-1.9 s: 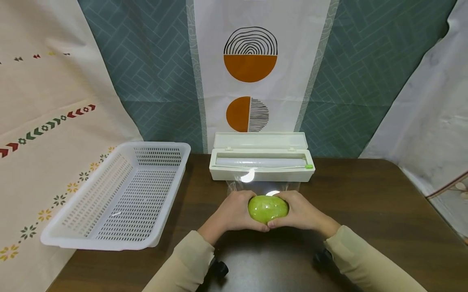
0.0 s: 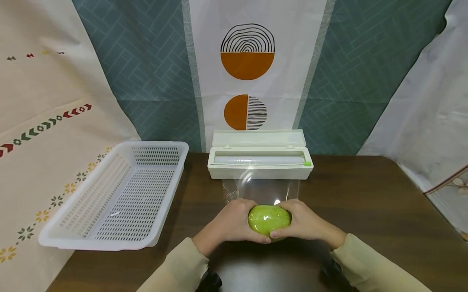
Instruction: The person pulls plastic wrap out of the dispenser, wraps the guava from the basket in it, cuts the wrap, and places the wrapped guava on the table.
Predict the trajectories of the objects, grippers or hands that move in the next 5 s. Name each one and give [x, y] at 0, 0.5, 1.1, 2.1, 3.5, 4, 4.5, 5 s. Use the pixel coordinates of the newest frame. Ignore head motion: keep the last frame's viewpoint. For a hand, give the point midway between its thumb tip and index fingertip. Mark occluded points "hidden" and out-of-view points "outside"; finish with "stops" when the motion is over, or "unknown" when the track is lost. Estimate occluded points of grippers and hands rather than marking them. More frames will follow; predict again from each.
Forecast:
green guava: [269, 220] [267, 218] [269, 216] [266, 210] [266, 204] [266, 200] stops
clear plastic wrap sheet: [261, 187] [261, 184] [260, 183] [261, 181] [261, 178] stops
left hand: [262, 227] [263, 219] [262, 218] [262, 211] [261, 203] [261, 200] stops
right hand: [270, 227] [266, 221] [267, 211] [263, 212] [266, 205] [265, 199] stops

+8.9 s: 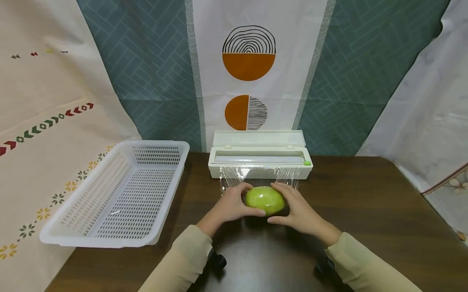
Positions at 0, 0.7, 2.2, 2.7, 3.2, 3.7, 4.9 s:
green guava: [265, 200] [263, 198] [266, 198] [267, 201] [277, 202] stops
clear plastic wrap sheet: [260, 177] [259, 177] [261, 178] [263, 180] [239, 186] stops
left hand: [257, 202] [257, 195] [260, 196] [264, 194] [272, 187] [282, 182] [301, 172]
right hand: [268, 203] [266, 200] [270, 200] [279, 196] [291, 191] [302, 184] [314, 165]

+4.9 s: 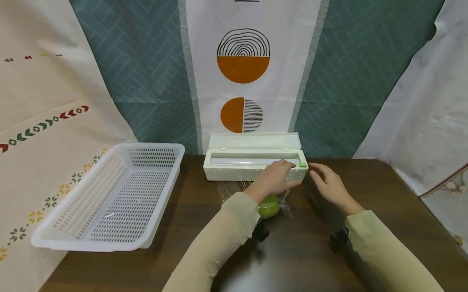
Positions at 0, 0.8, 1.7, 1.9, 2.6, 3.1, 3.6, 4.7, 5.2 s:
small green slide cutter: [303, 165] [303, 165] [301, 165] [301, 165] [298, 166] [298, 166] [296, 166] [290, 166] [290, 166]
left hand: [296, 174] [302, 166] [298, 165] [297, 165] [295, 165] [294, 166] [292, 166] [288, 166] [287, 166]
right hand: [309, 167] [309, 163] [305, 166] [302, 167] [295, 167] stops

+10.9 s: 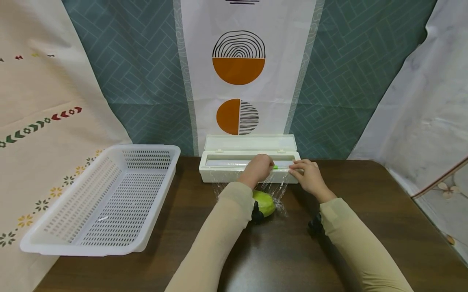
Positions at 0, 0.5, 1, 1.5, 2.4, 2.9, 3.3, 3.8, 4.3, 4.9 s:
small green slide cutter: [275, 167] [274, 167] [273, 167] [271, 168] [270, 168] [269, 167] [268, 167] stops
left hand: [272, 167] [270, 167] [269, 166] [268, 167] [266, 166] [264, 167] [263, 167] stops

